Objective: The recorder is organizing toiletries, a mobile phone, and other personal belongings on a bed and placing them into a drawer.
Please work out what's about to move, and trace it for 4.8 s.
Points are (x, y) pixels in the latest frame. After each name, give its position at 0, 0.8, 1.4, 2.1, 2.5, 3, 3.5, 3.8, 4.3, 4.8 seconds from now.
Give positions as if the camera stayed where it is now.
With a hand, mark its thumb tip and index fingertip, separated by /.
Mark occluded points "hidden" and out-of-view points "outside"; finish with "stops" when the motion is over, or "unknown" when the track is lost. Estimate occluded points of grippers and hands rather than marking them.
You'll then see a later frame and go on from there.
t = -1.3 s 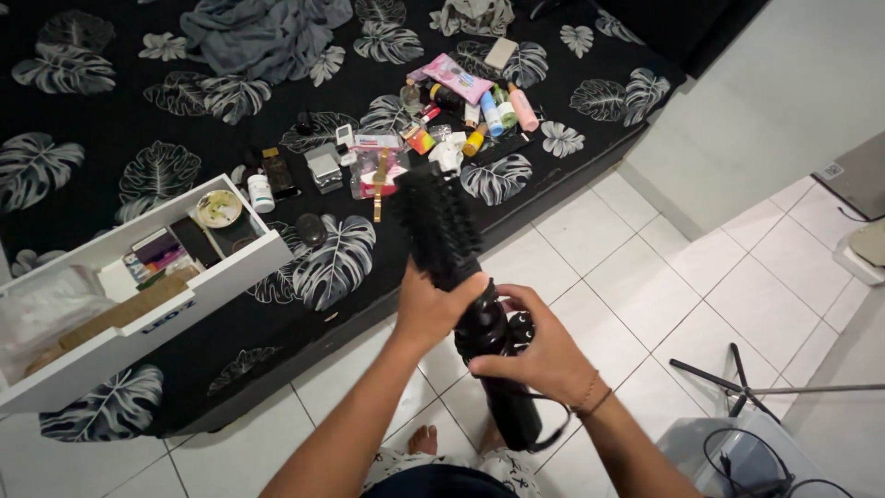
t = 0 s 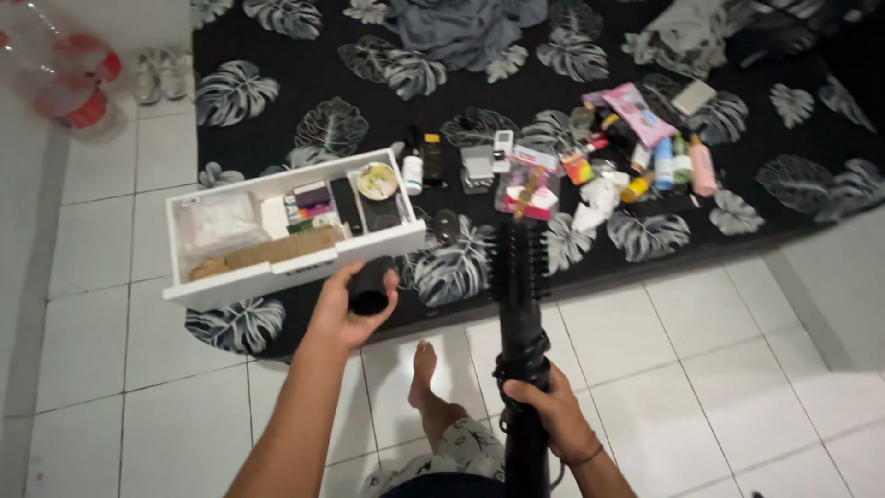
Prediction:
black hair styler handle with wrapped cord: (526, 408) (428, 280) (351, 226) (339, 182) (338, 188) (341, 197) (323, 185) (324, 189) stops
black round brush attachment: (519, 270) (412, 177) (339, 113) (340, 35) (340, 44) (334, 55) (316, 43) (316, 46) (316, 49) (295, 42)
black nozzle attachment: (368, 288) (375, 196) hidden hidden hidden hidden hidden hidden hidden hidden
left hand: (359, 266)/(382, 266) (375, 189)/(369, 194) (346, 141)/(365, 148) (341, 88)/(368, 86) (334, 98)/(357, 108) (332, 116)/(361, 106) (310, 86)/(346, 106) (314, 92)/(347, 109) (316, 88)/(354, 117) (310, 92)/(337, 102)
right hand: (508, 382)/(504, 365) (410, 257)/(415, 256) (347, 220)/(344, 217) (366, 126)/(301, 133) (340, 158)/(364, 150) (341, 165)/(354, 158) (305, 186)/(316, 171) (308, 192)/(320, 179) (305, 189)/(318, 177) (300, 197)/(314, 183)

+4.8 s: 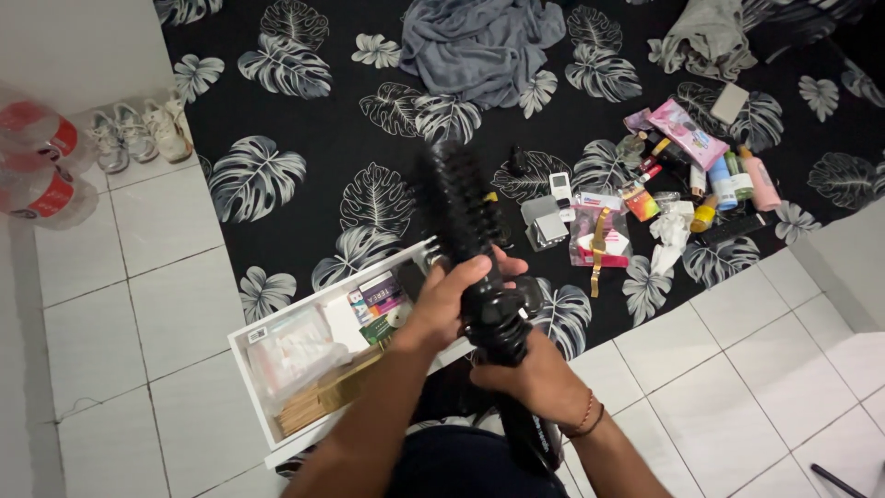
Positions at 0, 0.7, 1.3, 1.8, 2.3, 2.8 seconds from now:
black hair styler handle with wrapped cord: (513, 376) (506, 382) (557, 393) (566, 397) (557, 404) (523, 362)
black round brush attachment: (455, 202) (389, 166) (371, 311) (361, 323) (378, 318) hidden
black nozzle attachment: hidden hidden (468, 299) (468, 299) (477, 295) (453, 226)
left hand: (482, 259)/(503, 256) (439, 209)/(447, 218) (354, 335)/(345, 308) (398, 304)/(401, 289) (464, 289)/(454, 287) (434, 206)/(433, 193)
right hand: (478, 374)/(479, 346) (478, 397)/(472, 363) (536, 394)/(539, 389) (544, 399)/(546, 393) (531, 405)/(537, 390) (498, 365)/(495, 341)

